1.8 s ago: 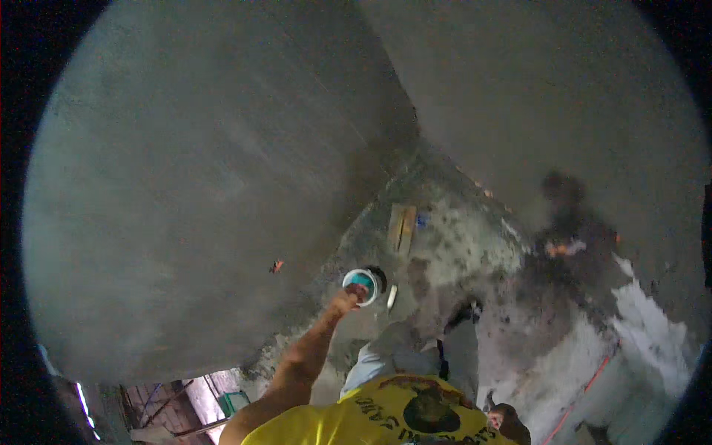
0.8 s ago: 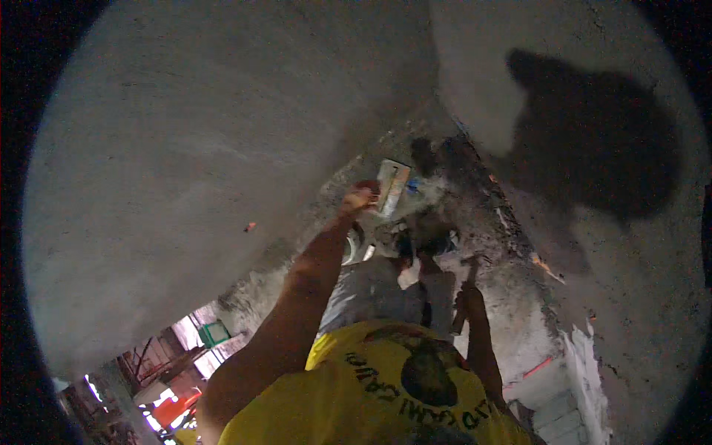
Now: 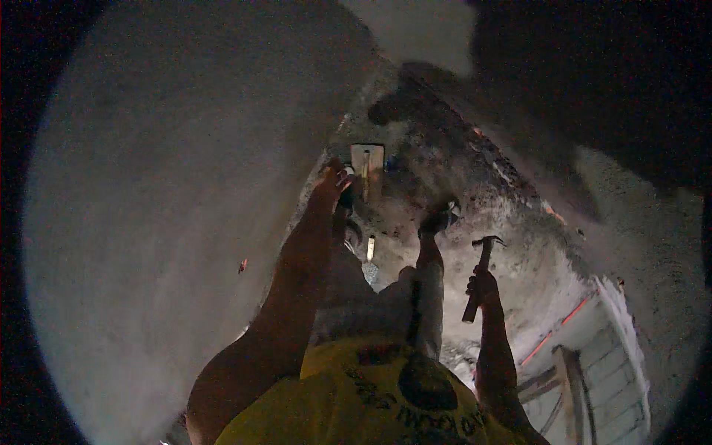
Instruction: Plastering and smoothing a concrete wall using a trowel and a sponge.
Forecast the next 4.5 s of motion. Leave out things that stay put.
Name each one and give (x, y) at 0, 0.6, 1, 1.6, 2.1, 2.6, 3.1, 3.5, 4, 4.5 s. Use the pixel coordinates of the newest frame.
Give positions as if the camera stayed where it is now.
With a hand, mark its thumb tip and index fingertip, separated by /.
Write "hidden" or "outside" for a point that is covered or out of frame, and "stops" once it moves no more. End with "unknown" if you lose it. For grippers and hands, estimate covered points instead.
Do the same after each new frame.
claw hammer with wooden handle: (479, 275) (399, 242) (387, 230) (389, 220) (386, 217) (389, 213) (360, 183) (359, 170) (362, 125) (352, 122)
left hand: (332, 162)/(336, 162) (334, 129)/(340, 125) (336, 114)/(347, 112) (356, 94)/(361, 97) (349, 96)/(355, 99) (345, 100)/(355, 97) (358, 93)/(361, 92) (356, 88)/(361, 87) (350, 90)/(357, 88) (363, 96)/(367, 92)
right hand: (477, 269)/(474, 266) (394, 241)/(392, 245) (386, 229)/(386, 233) (384, 213)/(385, 217) (379, 211)/(380, 215) (381, 209)/(382, 208) (365, 179)/(360, 176) (361, 167)/(356, 165) (364, 133)/(376, 130) (349, 129)/(363, 124)

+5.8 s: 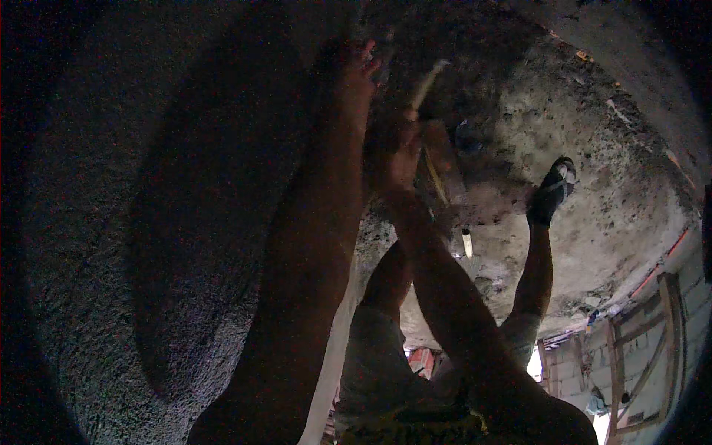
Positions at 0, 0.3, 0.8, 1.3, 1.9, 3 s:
claw hammer with wooden handle: (407, 120) (413, 121) (464, 234) (521, 264) (601, 203) (502, 175)
left hand: (359, 50)/(360, 41) (361, 46)/(362, 39) (418, 124)/(414, 120) (410, 229)/(398, 222) (444, 289)/(438, 285) (443, 227)/(431, 230)
right hand: (409, 118)/(384, 119) (561, 190)/(550, 175) (461, 219)/(456, 225) (536, 252)/(528, 251) (595, 200)/(594, 197) (428, 166)/(410, 166)

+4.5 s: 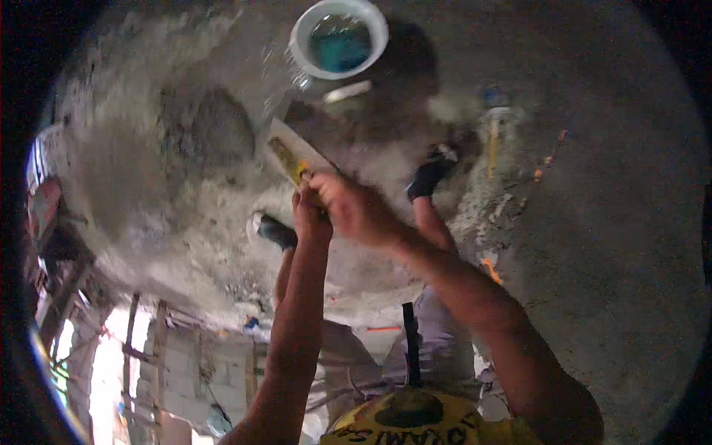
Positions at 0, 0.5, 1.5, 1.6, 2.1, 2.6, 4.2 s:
wooden plastering float with yellow handle: (306, 167) (259, 217) (210, 230) (215, 223) (225, 216) (229, 211) (211, 220)
steel trowel with white handle: (325, 98) (344, 91) (250, 154) (242, 138) (232, 145) (232, 145) (265, 169)
left hand: (292, 187)/(304, 182) (246, 225)/(257, 212) (203, 229)/(207, 218) (204, 226)/(209, 214) (213, 212)/(221, 201) (214, 214)/(222, 202) (200, 227)/(207, 211)
right hand: (326, 191)/(320, 176) (365, 97)/(357, 83) (267, 156)/(273, 137) (249, 151)/(263, 137) (365, 18)/(359, 15) (373, 5)/(367, 8) (278, 174)/(279, 157)

